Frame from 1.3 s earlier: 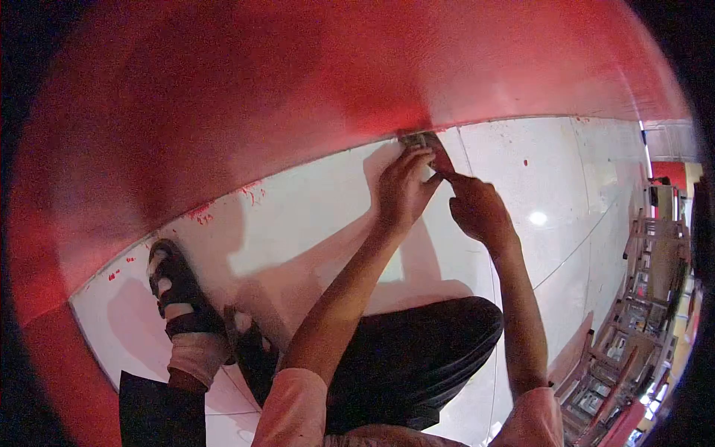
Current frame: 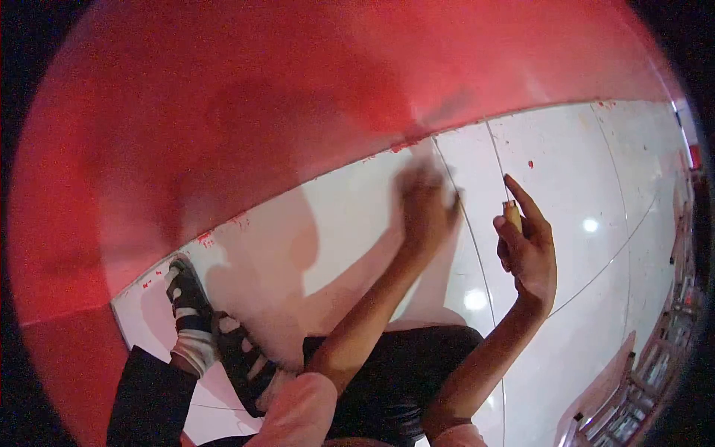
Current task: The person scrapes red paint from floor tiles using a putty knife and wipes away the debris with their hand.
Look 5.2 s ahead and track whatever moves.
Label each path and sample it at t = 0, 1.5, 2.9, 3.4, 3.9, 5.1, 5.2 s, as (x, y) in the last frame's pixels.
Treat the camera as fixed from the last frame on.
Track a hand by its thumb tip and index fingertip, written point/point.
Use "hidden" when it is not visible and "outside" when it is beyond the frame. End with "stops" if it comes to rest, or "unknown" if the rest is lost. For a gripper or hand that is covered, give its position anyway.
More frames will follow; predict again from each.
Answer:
putty knife with wooden handle: (506, 190) (477, 183) (396, 195) (392, 185) (400, 189) (392, 178) (395, 184)
left hand: (459, 202)/(449, 169) (452, 211)/(448, 204) (397, 208)/(386, 182) (394, 203)/(384, 178) (396, 200)/(388, 176) (395, 197)/(382, 174) (396, 195)/(382, 172)
right hand: (498, 223)/(503, 183) (473, 217)/(477, 175) (404, 216)/(391, 200) (403, 211)/(402, 198) (411, 212)/(409, 199) (405, 205)/(402, 192) (406, 206)/(402, 192)

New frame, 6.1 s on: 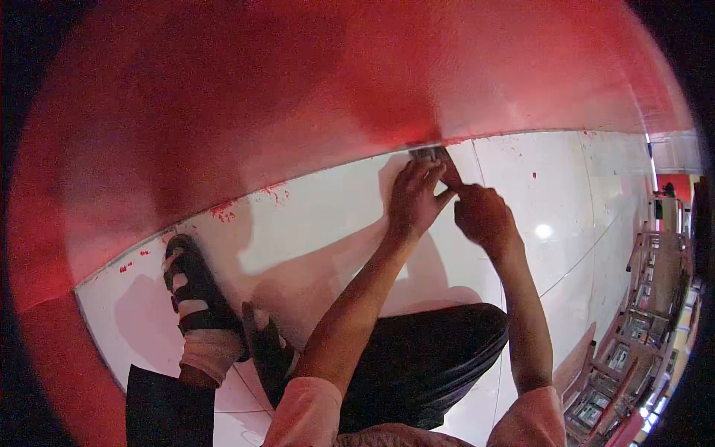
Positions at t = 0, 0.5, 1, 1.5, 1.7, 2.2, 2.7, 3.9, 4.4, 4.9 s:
putty knife with wooden handle: (450, 178) (444, 177) (460, 186) (466, 168) (463, 172) (463, 169) (463, 173) (477, 170) stops
right hand: (466, 205)/(466, 198) (455, 199)/(450, 190) (471, 203)/(460, 188) (481, 189)/(471, 176) (481, 199)/(477, 187) (478, 195)/(465, 177) (480, 196)/(479, 191) (490, 196)/(486, 188) (495, 196)/(488, 187) (485, 198)/(487, 196)

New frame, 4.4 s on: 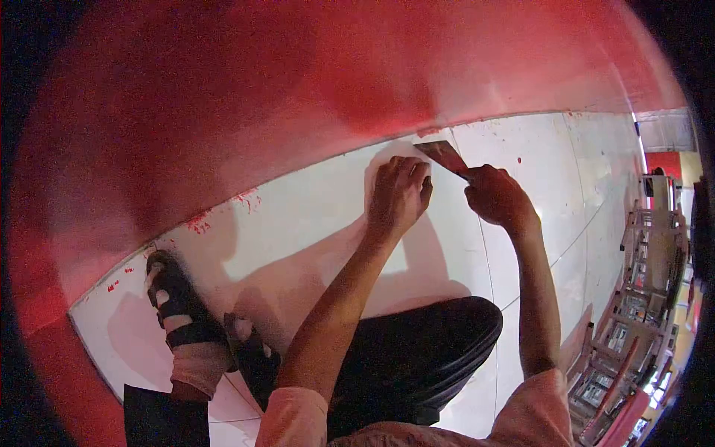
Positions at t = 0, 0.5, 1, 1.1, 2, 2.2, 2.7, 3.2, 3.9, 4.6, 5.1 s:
putty knife with wooden handle: (458, 167) (455, 162) (454, 164) (453, 151) (479, 169) (482, 164) (471, 161) stops
left hand: (425, 182)/(425, 167) (427, 184)/(426, 171) (425, 181)/(423, 166) (425, 182)/(422, 164) (459, 178)/(465, 157) (455, 171)/(463, 152) (450, 166)/(456, 150) (445, 169)/(450, 153) (446, 169)/(443, 149) (439, 159)/(431, 142) (444, 161)/(439, 143)
right hand: (476, 186)/(469, 176) (467, 188)/(469, 186) (467, 186)/(465, 179) (466, 173)/(467, 164) (501, 191)/(490, 178) (511, 173)/(504, 163) (485, 180)/(482, 165) (481, 188)/(471, 168) (480, 185)/(472, 164) (481, 184)/(474, 167) (482, 182)/(474, 159)

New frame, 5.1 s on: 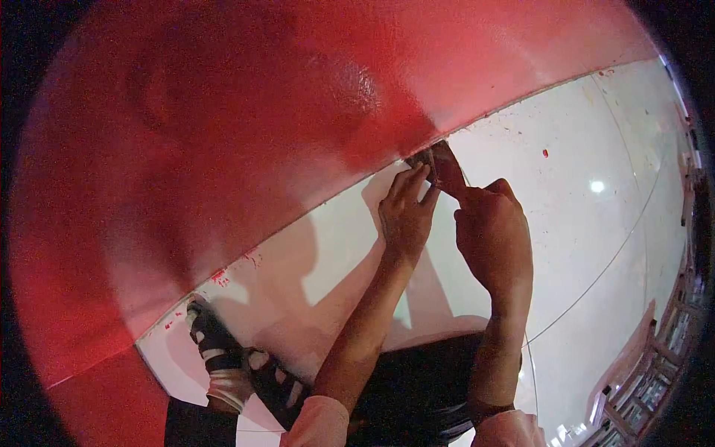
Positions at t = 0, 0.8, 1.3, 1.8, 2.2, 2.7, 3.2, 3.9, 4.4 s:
right hand: (468, 214)/(456, 186) (465, 220)/(458, 205) (468, 221)/(457, 200) (465, 218)/(461, 201) (467, 220)/(455, 188) (470, 219)/(465, 204) (474, 221)/(470, 207) (471, 214)/(470, 203) (474, 208)/(469, 191)

